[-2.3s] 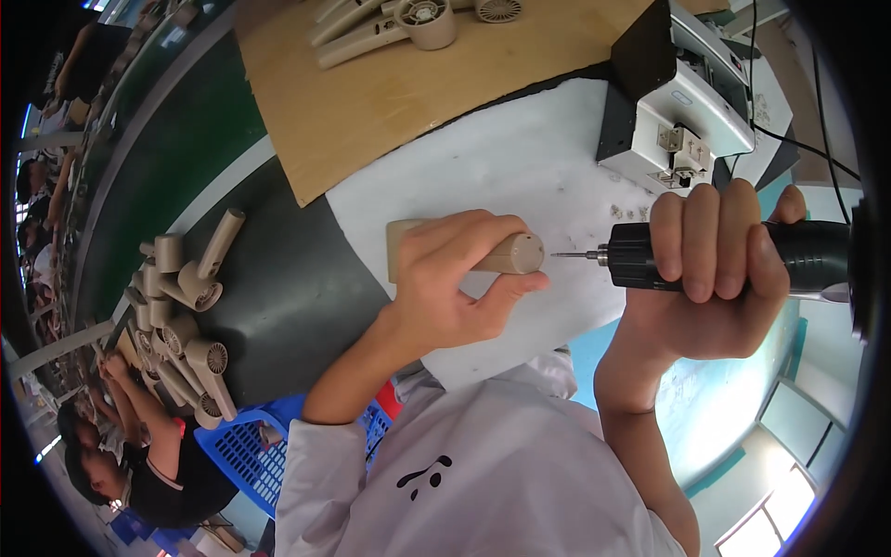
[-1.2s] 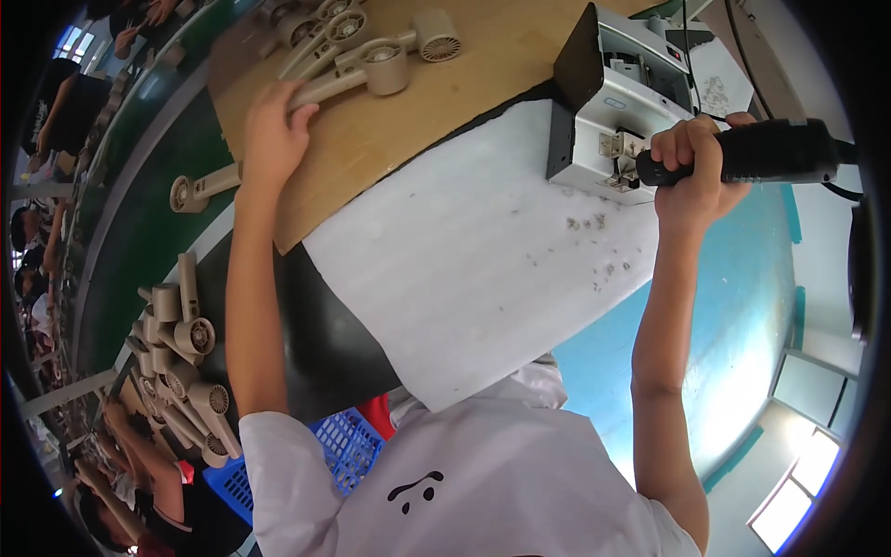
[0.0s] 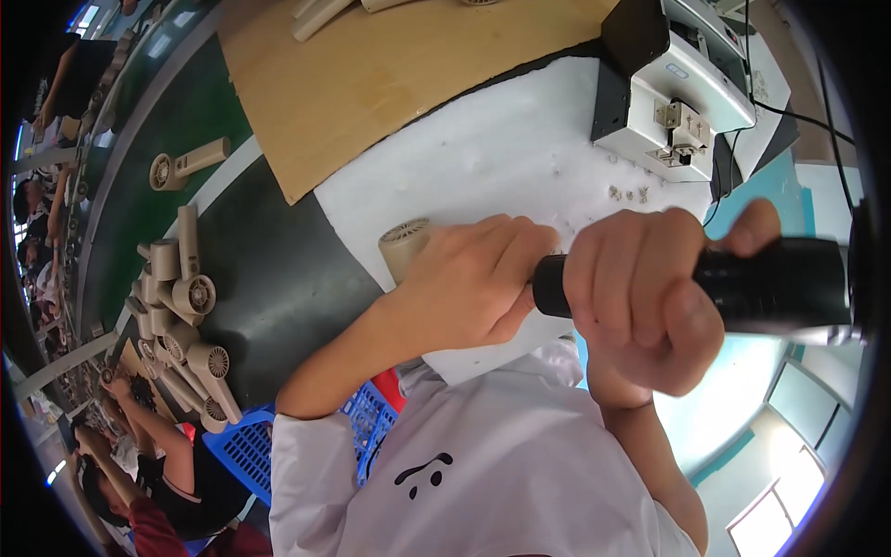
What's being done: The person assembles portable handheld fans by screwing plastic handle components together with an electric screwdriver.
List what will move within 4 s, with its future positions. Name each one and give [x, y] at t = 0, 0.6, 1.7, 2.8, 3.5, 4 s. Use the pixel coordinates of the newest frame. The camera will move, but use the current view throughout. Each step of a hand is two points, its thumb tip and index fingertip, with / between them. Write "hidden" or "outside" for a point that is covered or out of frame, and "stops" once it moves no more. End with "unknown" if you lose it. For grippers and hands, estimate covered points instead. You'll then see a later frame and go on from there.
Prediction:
black electric screwdriver: [689, 285] [789, 184] [695, 255] [774, 137] [727, 244] [777, 225]
beige handheld fan: [452, 258] [466, 208] [447, 243] [459, 232] [479, 248] [214, 159]
left hand: [547, 288]/[544, 243] [516, 234]/[499, 200] [536, 263]/[532, 229] [532, 255]/[520, 223] [559, 267]/[553, 239] [263, 114]/[248, 117]
right hand: [723, 299]/[770, 225] [770, 147]/[813, 142] [749, 265]/[778, 212] [740, 98]/[764, 100] [754, 233]/[784, 195] [782, 204]/[806, 178]

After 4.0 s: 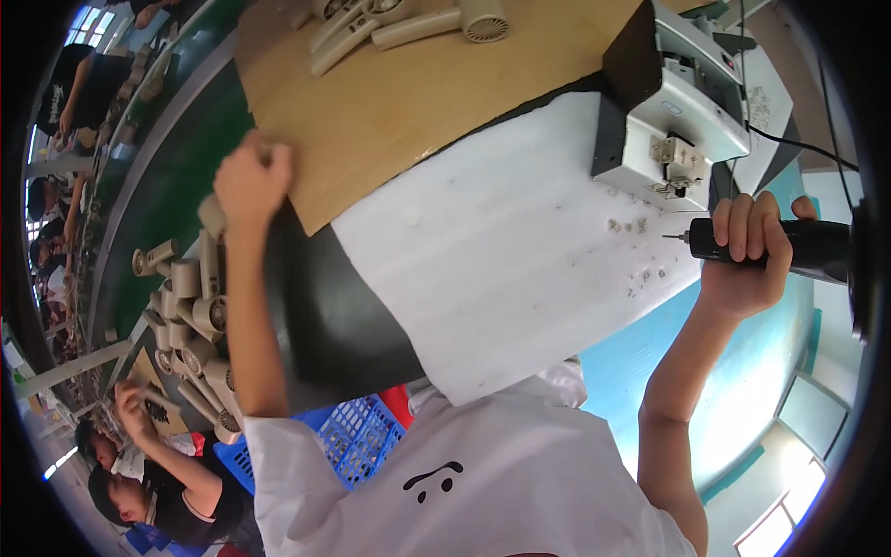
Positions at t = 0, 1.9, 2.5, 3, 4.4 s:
black electric screwdriver: [766, 245] [751, 206] [699, 271] [770, 174] [763, 225]
beige handheld fan: [231, 192] [163, 270] stops
beige handheld fan: [355, 35] [487, 254] [487, 261] [463, 242] [285, 208]
left hand: [276, 149]/[261, 151] [547, 269]/[549, 235] [553, 278]/[558, 249] [532, 252]/[521, 225] [353, 163]/[338, 163]
right hand: [770, 224]/[794, 196] [750, 177]/[774, 144] [742, 282]/[778, 235] [749, 132]/[781, 116] [759, 202]/[807, 173]

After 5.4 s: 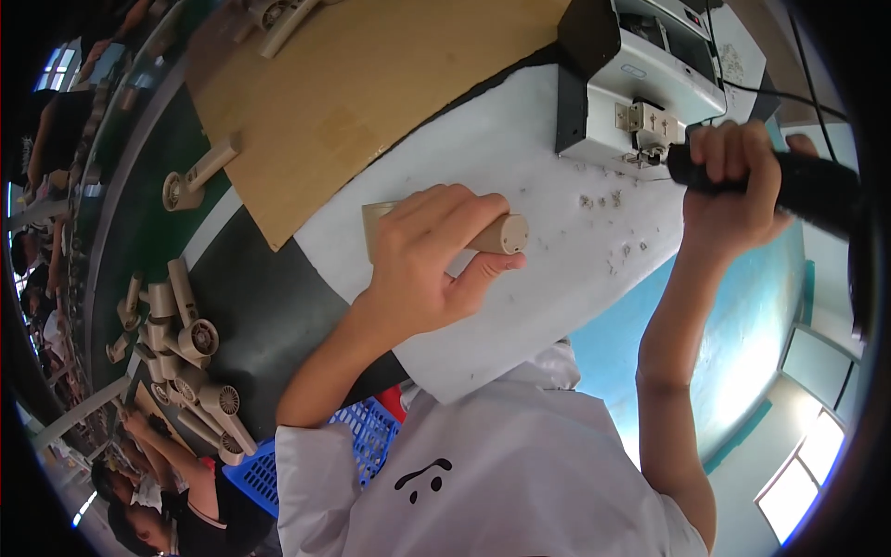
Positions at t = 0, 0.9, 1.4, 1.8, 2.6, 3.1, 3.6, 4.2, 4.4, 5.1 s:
black electric screwdriver: [762, 178] [732, 119] [700, 244] [696, 256] [722, 126] [699, 231] [684, 227] [777, 167] [763, 134] [761, 183]
beige handheld fan: [443, 231] [455, 231] [462, 251] [457, 255] [446, 220] [417, 279] [391, 270] [158, 233] stops
beige handheld fan: [292, 22] [292, 22] [292, 22] [292, 22] [292, 22] [292, 22] [292, 22] [292, 22] [317, 14] [452, 228]
left hand: [518, 245]/[497, 206] [532, 248]/[515, 216] [548, 257]/[534, 222] [546, 260]/[531, 228] [520, 236]/[493, 203] [538, 254]/[517, 225] [539, 249]/[516, 220] [279, 77]/[242, 69] [286, 43]/[260, 43] [528, 236]/[509, 197]
right hand: [745, 141]/[786, 121] [702, 90]/[725, 73] [752, 234]/[783, 187] [739, 242]/[777, 205] [695, 103]/[719, 87] [733, 218]/[761, 176] [715, 218]/[751, 171] [761, 134]/[796, 113] [718, 100]/[751, 78] [747, 143]/[787, 125]

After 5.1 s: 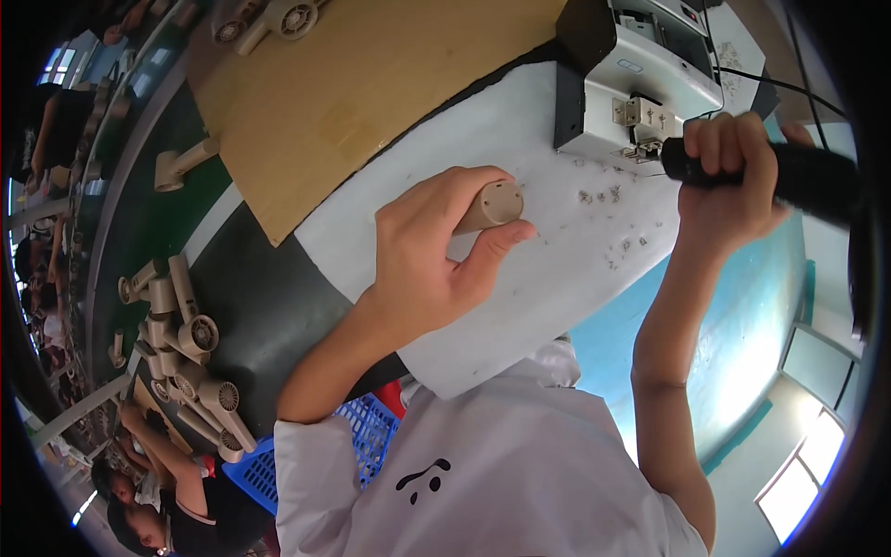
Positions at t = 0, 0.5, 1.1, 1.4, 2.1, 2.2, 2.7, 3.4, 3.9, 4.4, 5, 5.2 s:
black electric screwdriver: [759, 170] [739, 109] [685, 223] [738, 198] [715, 139] [736, 165] [740, 116] [698, 220] [756, 183] [758, 122] [726, 117] [722, 224]
beige handheld fan: [452, 216] [454, 230] [463, 240] [458, 240] [451, 234] [451, 234] [449, 235] [455, 243] [166, 201] [159, 183] stops
beige handheld fan: [265, 25] [265, 25] [265, 25] [265, 25] [265, 25] [265, 25] [265, 25] [265, 25] [265, 25] [278, 21] [449, 222] [473, 231]
left hand: [528, 224]/[508, 185] [540, 239]/[512, 201] [546, 247]/[530, 213] [542, 250]/[523, 216] [537, 241]/[517, 207] [538, 242]/[518, 208] [538, 242]/[515, 208] [543, 250]/[524, 219] [228, 124]/[215, 127] [267, 54]/[251, 52] [499, 218]/[482, 193] [527, 244]/[524, 213]
right hand: [744, 129]/[783, 112] [703, 80]/[724, 67] [732, 207]/[766, 165] [749, 164]/[781, 128] [682, 113]/[711, 95] [700, 124]/[732, 108] [703, 80]/[727, 78] [716, 191]/[769, 149] [747, 159]/[772, 124] [716, 87]/[743, 68] [709, 94]/[729, 71] [763, 213]/[799, 171]

